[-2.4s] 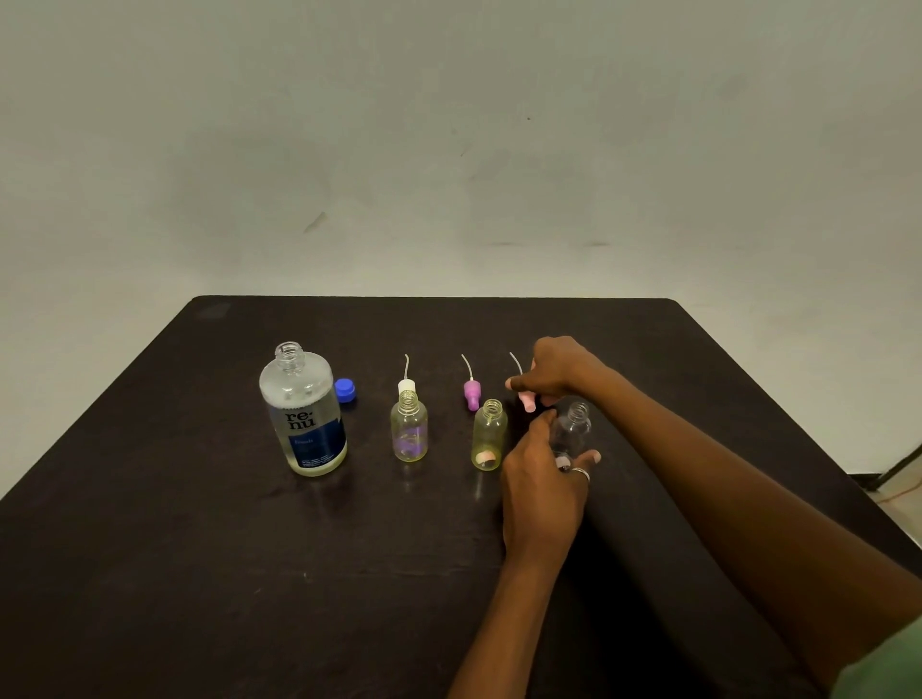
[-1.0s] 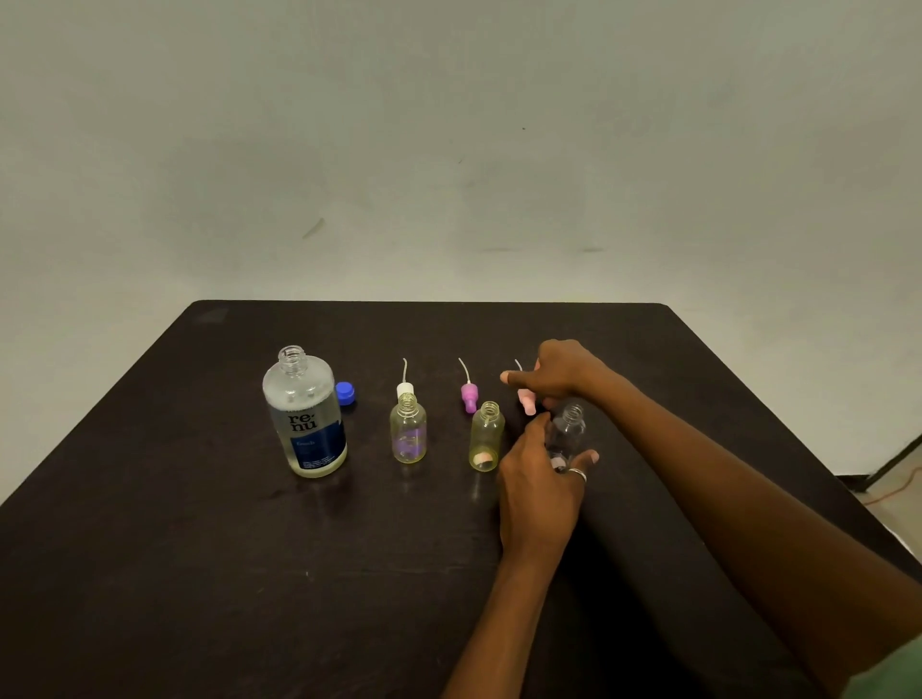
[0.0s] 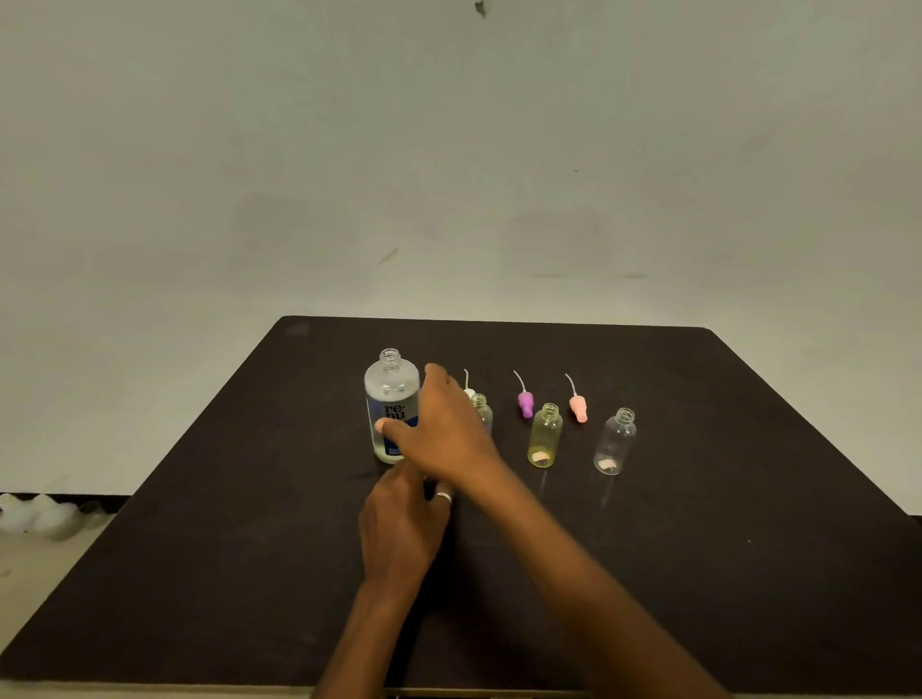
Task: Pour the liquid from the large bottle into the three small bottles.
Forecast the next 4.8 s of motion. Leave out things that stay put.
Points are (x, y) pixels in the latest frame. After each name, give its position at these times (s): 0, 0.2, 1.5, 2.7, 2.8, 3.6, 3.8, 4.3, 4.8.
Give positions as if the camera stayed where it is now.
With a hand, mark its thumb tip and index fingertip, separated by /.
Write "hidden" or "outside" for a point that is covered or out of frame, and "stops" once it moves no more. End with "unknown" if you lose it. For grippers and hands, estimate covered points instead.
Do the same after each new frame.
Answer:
large clear Renu bottle: (393, 406) (393, 407) (556, 387) (567, 466) (566, 468) (565, 472) (566, 472) (573, 471) (575, 469)
small bottle with purple label: (483, 418) (483, 418) (477, 423) (471, 464) (473, 465) (487, 473) (486, 475) (488, 483) (488, 485)
left hand: (442, 487)/(438, 481) (437, 486)/(430, 481) (503, 445)/(477, 413) (488, 494)/(472, 437) (492, 497)/(473, 436) (504, 505)/(480, 437) (504, 508)/(479, 439) (506, 514)/(486, 445) (504, 517)/(484, 446)
right hand: (379, 424)/(419, 379) (363, 427)/(414, 381) (525, 394)/(563, 346) (544, 500)/(568, 420) (544, 506)/(566, 424) (550, 512)/(568, 423) (553, 511)/(569, 419) (566, 509)/(574, 418) (573, 510)/(573, 420)

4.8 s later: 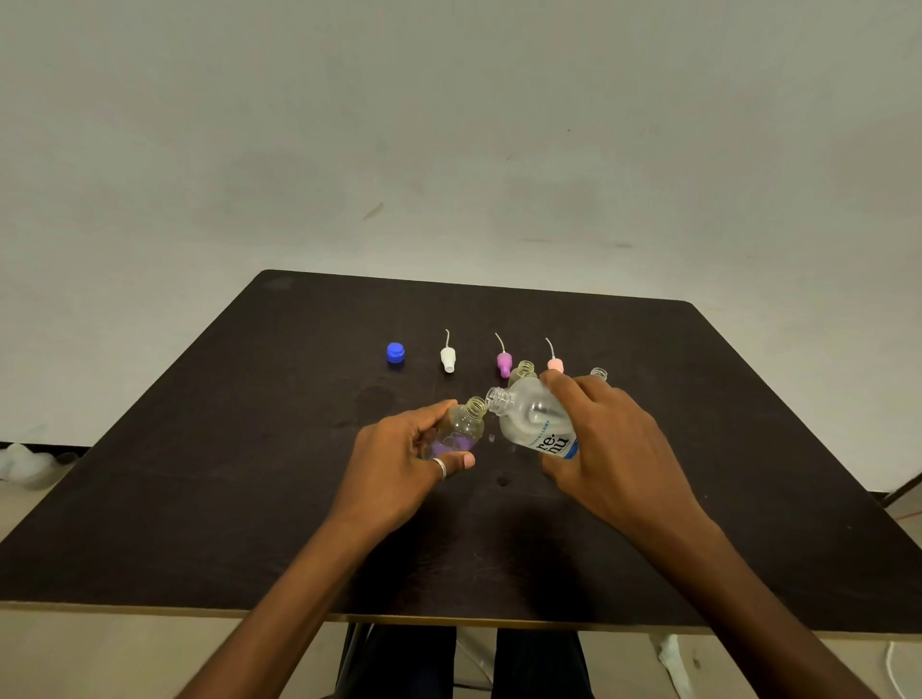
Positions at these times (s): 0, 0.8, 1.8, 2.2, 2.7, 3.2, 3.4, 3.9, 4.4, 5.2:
right hand: (538, 458)/(543, 373) (549, 460)/(544, 376) (550, 459)/(545, 374) (555, 461)/(546, 378) (556, 458)/(546, 379) stops

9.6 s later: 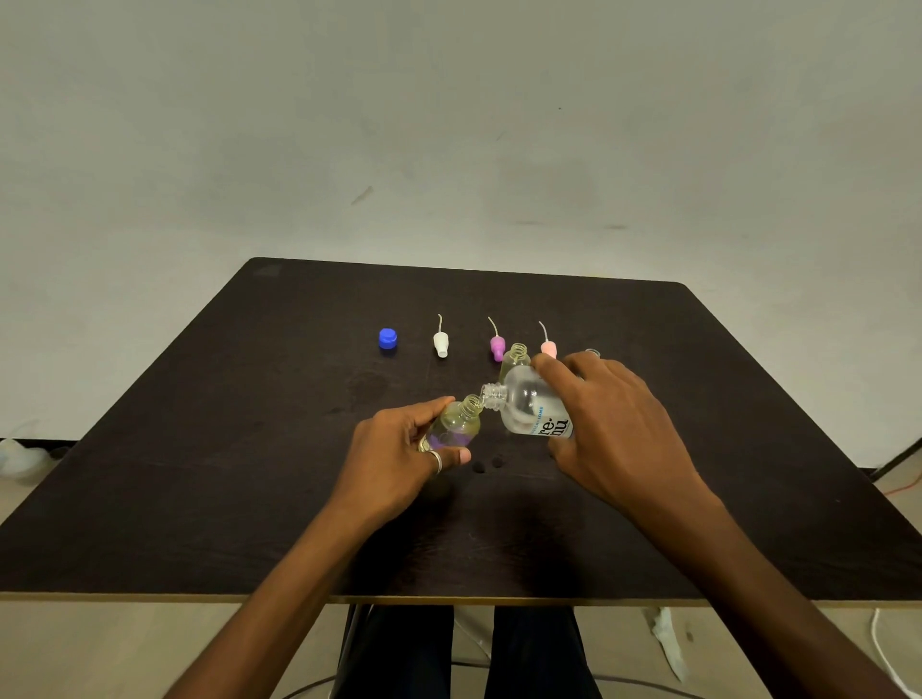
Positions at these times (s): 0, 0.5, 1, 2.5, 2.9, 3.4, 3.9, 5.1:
large clear Renu bottle: (543, 404) (542, 403) (543, 400) (560, 405) (582, 389) (590, 381) (599, 376) (551, 397)
small bottle with purple label: (454, 425) (457, 429) (462, 429) (449, 409) (439, 385) (435, 381) stops
small yellowish bottle: (514, 360) (514, 360) (514, 360) (514, 360) (514, 360) (514, 360) (514, 360) (456, 403)
left hand: (466, 459)/(454, 394) (470, 461)/(465, 401) (476, 460)/(470, 404) (466, 432)/(457, 387) (457, 403)/(441, 368) (455, 400)/(426, 362) (520, 391)/(488, 352) (486, 427)/(468, 372)
right hand: (560, 439)/(539, 365) (559, 433)/(538, 359) (558, 433)/(540, 355) (529, 423)/(564, 375) (549, 404)/(586, 352) (557, 396)/(595, 343) (566, 390)/(602, 335) (525, 425)/(544, 349)

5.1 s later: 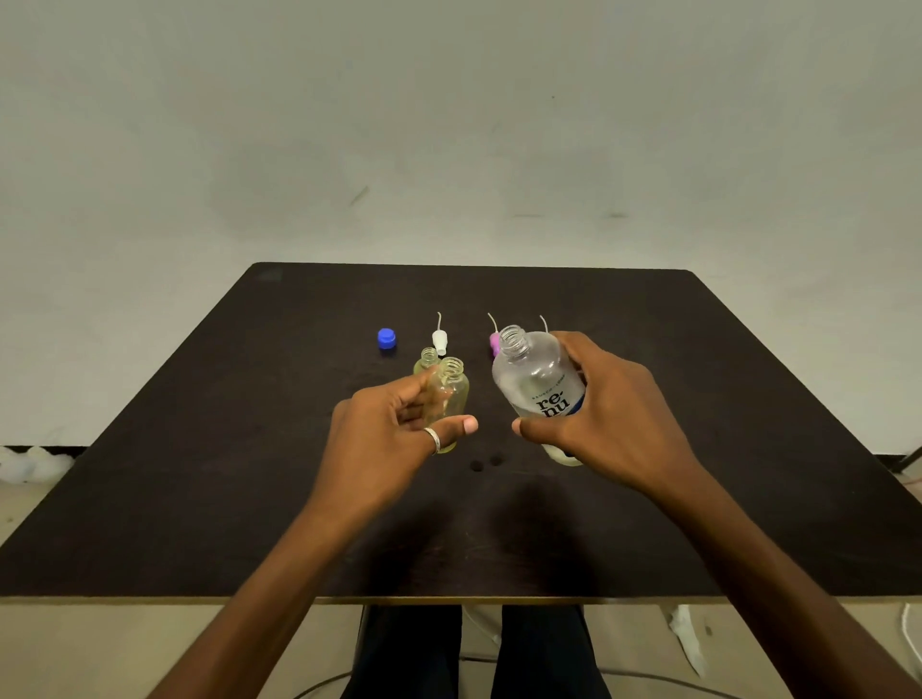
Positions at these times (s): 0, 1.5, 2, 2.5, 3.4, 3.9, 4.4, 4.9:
small yellowish bottle: (445, 402) (455, 413) (455, 417) (456, 421) (454, 430) stops
left hand: (476, 426)/(458, 371) (482, 440)/(464, 377) (483, 443)/(466, 381) (480, 448)/(465, 386) (478, 455)/(466, 397) stops
right hand: (516, 423)/(534, 345) (541, 423)/(537, 333) (546, 427)/(537, 335) (550, 425)/(533, 338) (553, 428)/(531, 351) (552, 428)/(531, 351) (559, 424)/(533, 348) (561, 423)/(534, 346)

